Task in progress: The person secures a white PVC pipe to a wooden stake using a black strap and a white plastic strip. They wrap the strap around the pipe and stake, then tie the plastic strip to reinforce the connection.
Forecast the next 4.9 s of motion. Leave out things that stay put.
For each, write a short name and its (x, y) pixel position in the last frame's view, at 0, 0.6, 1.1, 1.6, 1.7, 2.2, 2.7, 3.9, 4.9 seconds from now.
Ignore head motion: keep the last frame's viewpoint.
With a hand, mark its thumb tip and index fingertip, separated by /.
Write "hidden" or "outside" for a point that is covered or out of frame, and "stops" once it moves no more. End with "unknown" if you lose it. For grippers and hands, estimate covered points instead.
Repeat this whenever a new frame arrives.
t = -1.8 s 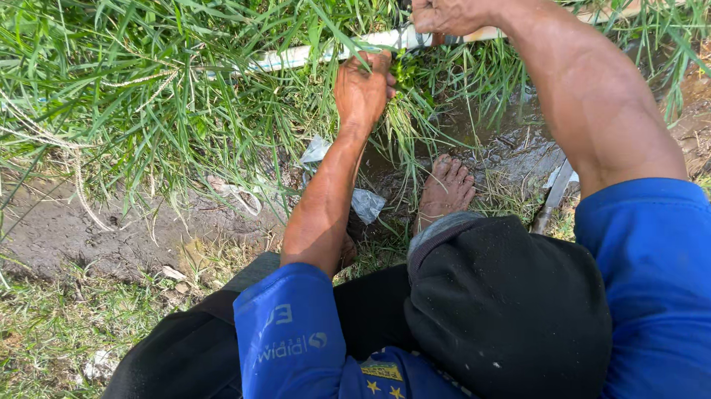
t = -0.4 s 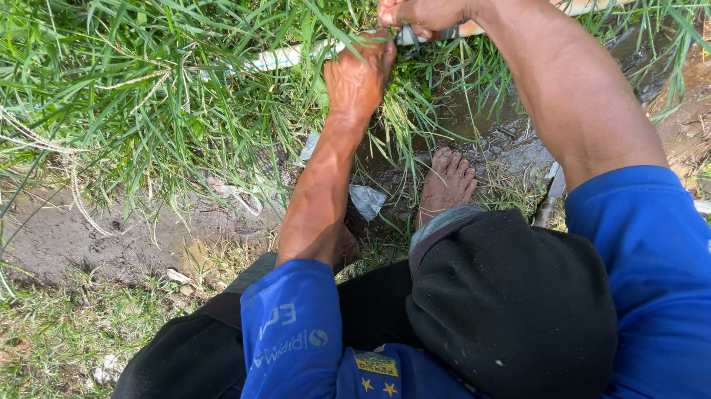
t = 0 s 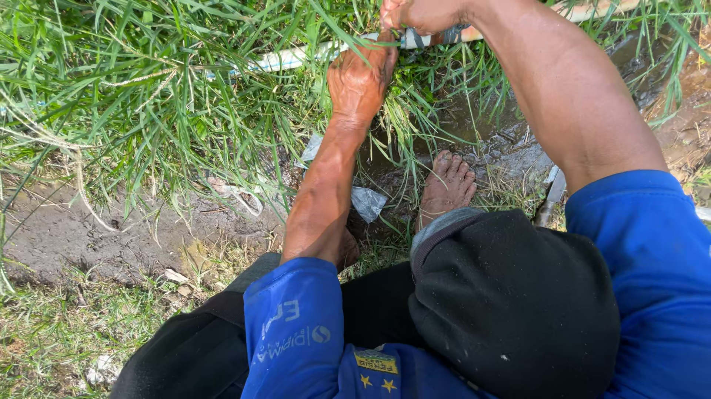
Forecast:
white plastic strip: (368, 203) (368, 203) (368, 203) (368, 203) (368, 203) (358, 187) (569, 143) hidden (479, 134)
black strap: (397, 35) (389, 44) (383, 51) outside stops
left hand: (390, 53)/(386, 34) (416, 49)/(403, 51) (394, 31)/(394, 48) (382, 79)/(364, 70) (360, 97)/(353, 71) (308, 183)/(306, 155) (424, 158)/(425, 149) (413, 43)/(433, 25) (433, 51)/(432, 19)
right hand: (388, 22)/(397, 30) (415, 43)/(412, 13) (407, 29)/(410, 26) unknown

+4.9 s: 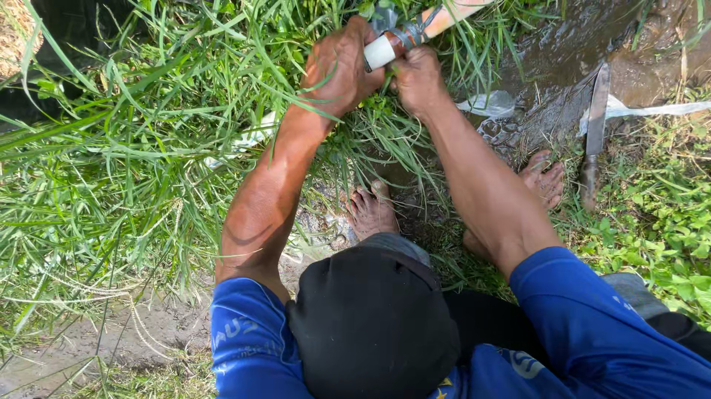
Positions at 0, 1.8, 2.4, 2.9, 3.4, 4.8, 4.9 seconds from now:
white plastic strip: (483, 105) (388, 71) (370, 59) (378, 62) (381, 36) (378, 49) (378, 49)
left hand: (382, 62)/(365, 37) (352, 26)/(351, 27) (390, 85)/(358, 53) (374, 63)/(360, 49) (377, 66)/(367, 46) (383, 67)/(363, 54) (382, 66)/(364, 52)
right hand: (386, 55)/(381, 52) (403, 87)/(407, 85) (401, 40)/(408, 41) (398, 23)/(401, 22) unknown

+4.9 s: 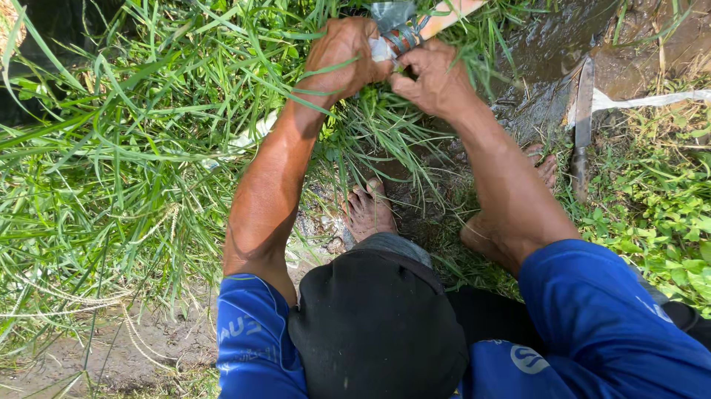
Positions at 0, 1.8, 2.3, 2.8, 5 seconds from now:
white plastic strip: (381, 48) (375, 45) (384, 44) (389, 43) (393, 56)
left hand: (386, 65)/(368, 51) (376, 65)/(363, 55) (377, 57)/(376, 35) (380, 59)/(379, 43) (372, 24)/(368, 16)

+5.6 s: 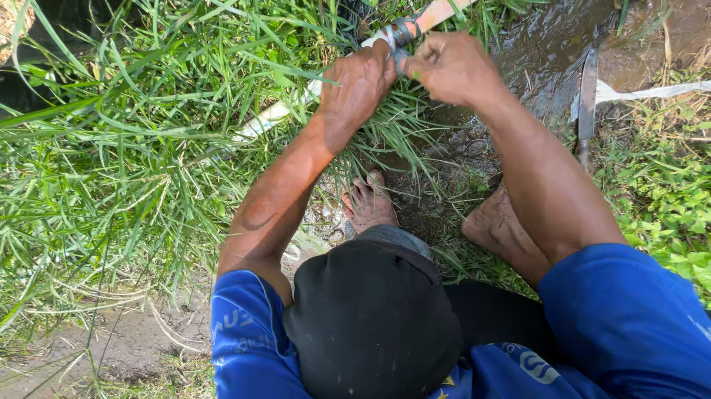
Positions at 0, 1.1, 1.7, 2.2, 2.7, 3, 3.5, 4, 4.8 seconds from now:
white plastic strip: (396, 51) (393, 42) (387, 41) (377, 30) (390, 31) (386, 31) (383, 46) (395, 50) (390, 45)
left hand: (388, 58)/(379, 52) (394, 51)/(393, 14) (400, 49)/(383, 22) (393, 38)/(386, 0) (401, 47)/(389, 21) (407, 51)/(385, 37) (402, 53)/(378, 18) (378, 49)/(376, 22) (383, 53)/(381, 24)
right hand: (406, 59)/(423, 64) (403, 62)/(404, 53) (396, 57)/(405, 60) (387, 67)/(396, 67) (392, 69)/(415, 56) (399, 64)/(398, 59) (399, 68)/(402, 65) (397, 51)/(410, 64) (390, 57)/(401, 74)

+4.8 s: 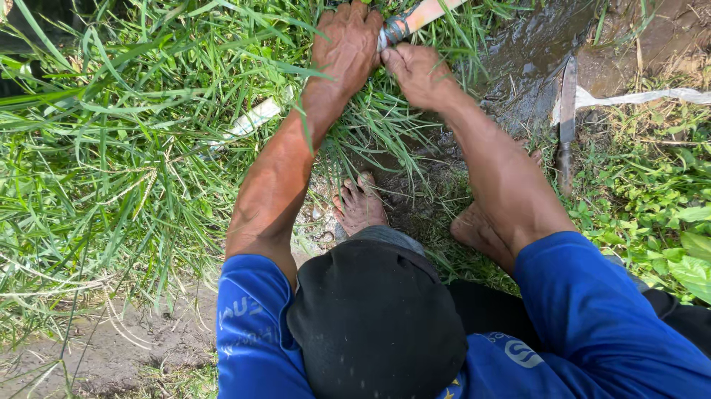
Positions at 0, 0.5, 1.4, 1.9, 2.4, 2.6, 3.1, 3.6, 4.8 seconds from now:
left hand: (377, 49)/(374, 20) (379, 43)/(378, 13) (378, 49)/(378, 9) (377, 53)/(379, 7) (374, 47)/(375, 4) (377, 46)/(375, 7) (357, 43)/(353, 22) (391, 20)/(381, 19) (377, 57)/(385, 20)
right hand: (383, 53)/(394, 70) (387, 68)/(407, 86) (406, 50)/(400, 68) (388, 62)/(398, 77) (398, 39)/(401, 51) (386, 46)/(392, 62) (383, 67)/(398, 77) (377, 70)/(393, 72) (380, 53)/(394, 64)

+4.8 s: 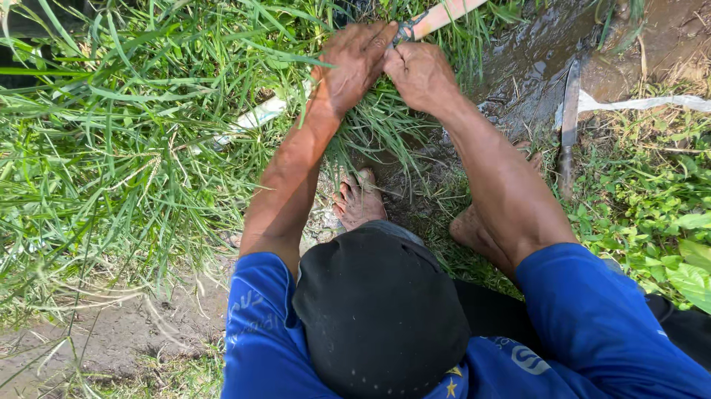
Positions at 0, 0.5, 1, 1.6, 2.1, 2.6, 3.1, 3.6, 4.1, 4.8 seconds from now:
white plastic strip: (398, 37) (391, 60) (393, 45) (394, 32) (402, 28) (410, 25) (410, 39) (427, 14) (435, 22) (422, 22)
left hand: (386, 58)/(396, 21) (379, 47)/(393, 30) (390, 67)/(397, 57) (392, 56)/(397, 48) (402, 36)/(399, 30) (399, 25)/(395, 15) (395, 40)/(409, 29) (404, 51)/(405, 40) (415, 50)/(426, 31) (398, 37)/(415, 25)
right hand: (389, 54)/(403, 66) (407, 58)/(420, 63) (406, 45)/(415, 47) (399, 57)/(396, 45) (410, 65)/(408, 61) (391, 50)/(391, 50) (426, 41)/(434, 45) (431, 26)/(436, 22) (418, 48)/(426, 34) (404, 48)/(411, 42)

